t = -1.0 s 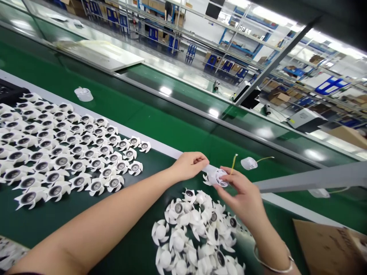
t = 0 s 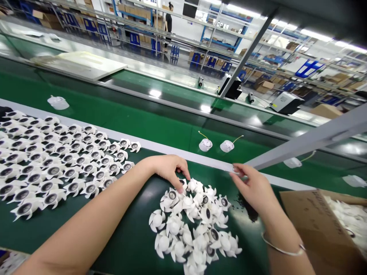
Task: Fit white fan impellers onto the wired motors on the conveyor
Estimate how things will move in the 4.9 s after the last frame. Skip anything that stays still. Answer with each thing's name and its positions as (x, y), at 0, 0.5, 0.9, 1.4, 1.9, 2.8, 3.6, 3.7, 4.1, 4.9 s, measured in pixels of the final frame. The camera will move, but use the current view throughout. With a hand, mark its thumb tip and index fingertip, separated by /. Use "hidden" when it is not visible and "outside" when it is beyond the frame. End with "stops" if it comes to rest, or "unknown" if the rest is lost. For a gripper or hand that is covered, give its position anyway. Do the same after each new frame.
white motor with yellow wire: (227, 146) (227, 146) (227, 146) (227, 146) (227, 146) (194, 142) (184, 164) (185, 165) (164, 138) (164, 138)
white fan impeller: (183, 186) (188, 165) (189, 167) (189, 168) (187, 167) (189, 167) (188, 170) (188, 170) hidden hidden
white fan impeller: hidden hidden hidden hidden hidden hidden hidden hidden (177, 195) (184, 163)
left hand: (181, 194)/(190, 182) (191, 175)/(193, 162) (190, 178)/(195, 163) (188, 177)/(195, 166) (185, 174)/(195, 158) (190, 161)/(192, 156) (192, 162)/(190, 159) (192, 161)/(189, 160) (171, 203)/(184, 185) (188, 168)/(189, 162)
right hand: (231, 175)/(230, 168) (237, 200)/(236, 203) (238, 197)/(239, 206) (199, 169)/(199, 172) (191, 167)/(191, 169) (196, 146)/(201, 140) (191, 171)/(191, 170) (191, 171)/(191, 170) (232, 181)/(230, 179) (235, 204)/(236, 212)

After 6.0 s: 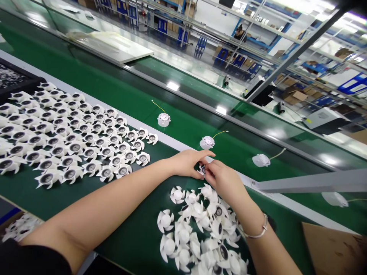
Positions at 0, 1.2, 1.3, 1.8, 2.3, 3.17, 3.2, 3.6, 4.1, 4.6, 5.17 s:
white motor with yellow wire: (261, 160) (211, 168) (209, 170) (211, 169) (238, 157) stops
white fan impeller: hidden hidden hidden hidden (208, 195) (205, 189) (205, 189) (205, 178) (203, 175) (206, 178) (205, 179)
left hand: (201, 178)/(216, 157) (210, 158)/(209, 155) (210, 163)/(209, 159) (208, 165)/(207, 160) (211, 205)/(211, 192) (201, 198)/(210, 191) (201, 196)/(210, 191) (205, 189)/(210, 180) (204, 188)/(208, 170) stops
right hand: (207, 171)/(206, 173) (212, 177)/(212, 172) (210, 177)/(208, 173) (207, 176)/(205, 172) (260, 210)/(257, 210) (247, 208)/(247, 212) (245, 206)/(245, 209) (219, 183)/(217, 185) (206, 178)/(206, 180) (257, 197)/(254, 199) (281, 173)/(281, 173)

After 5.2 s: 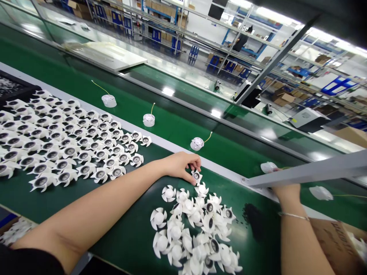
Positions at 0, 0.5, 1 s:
white motor with yellow wire: (268, 167) (258, 165) hidden
left hand: (194, 186)/(198, 169) (194, 187)/(200, 169) (198, 186)/(205, 162)
right hand: (269, 169)/(270, 169) (257, 166)/(263, 166) unknown

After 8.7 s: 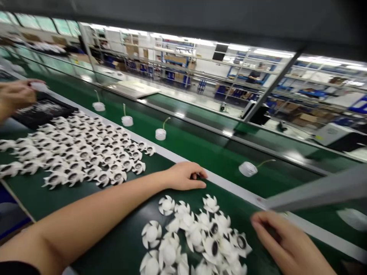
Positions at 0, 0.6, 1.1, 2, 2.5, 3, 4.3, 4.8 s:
white motor with yellow wire: (248, 169) (248, 169) (248, 169) (248, 169) (218, 156) (217, 186) (212, 145) (212, 145)
white fan impeller: (210, 203) (216, 205) (211, 194) (211, 196) (209, 192) (209, 192) hidden hidden
white fan impeller: hidden hidden hidden hidden hidden hidden (171, 206) (194, 188)
left hand: (206, 187)/(207, 180) (211, 200)/(218, 203) (208, 195)/(213, 187) (210, 204)/(215, 190) (209, 202)/(211, 186) (213, 192)/(212, 171) (169, 213)/(181, 195) (197, 195)/(195, 187)
right hand: (252, 222)/(253, 226) (227, 197)/(226, 203) (216, 198)/(214, 202) (216, 204)/(211, 200) (215, 160)/(215, 153) (219, 198)/(220, 193) (277, 255)/(287, 264) (285, 261)/(282, 257)

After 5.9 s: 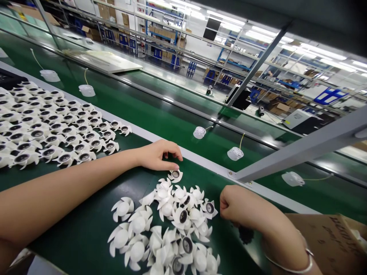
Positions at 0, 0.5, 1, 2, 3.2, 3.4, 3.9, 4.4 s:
white motor with yellow wire: (235, 154) (235, 154) (235, 154) (235, 154) (195, 169) (199, 165) (190, 171) (199, 140)
left hand: (177, 169)/(181, 162) (171, 182)/(181, 167) (179, 180)/(187, 168) (178, 180)/(181, 172) (182, 161)/(184, 156) (183, 155)/(184, 155) (181, 167)/(183, 159) (163, 186)/(174, 175)
right hand: (232, 218)/(235, 221) (229, 214)/(226, 211) (210, 186)/(213, 190) (185, 172)/(186, 177) (184, 171)/(184, 167) (189, 168)/(190, 165) (182, 173)/(184, 173) (222, 174)/(223, 171)

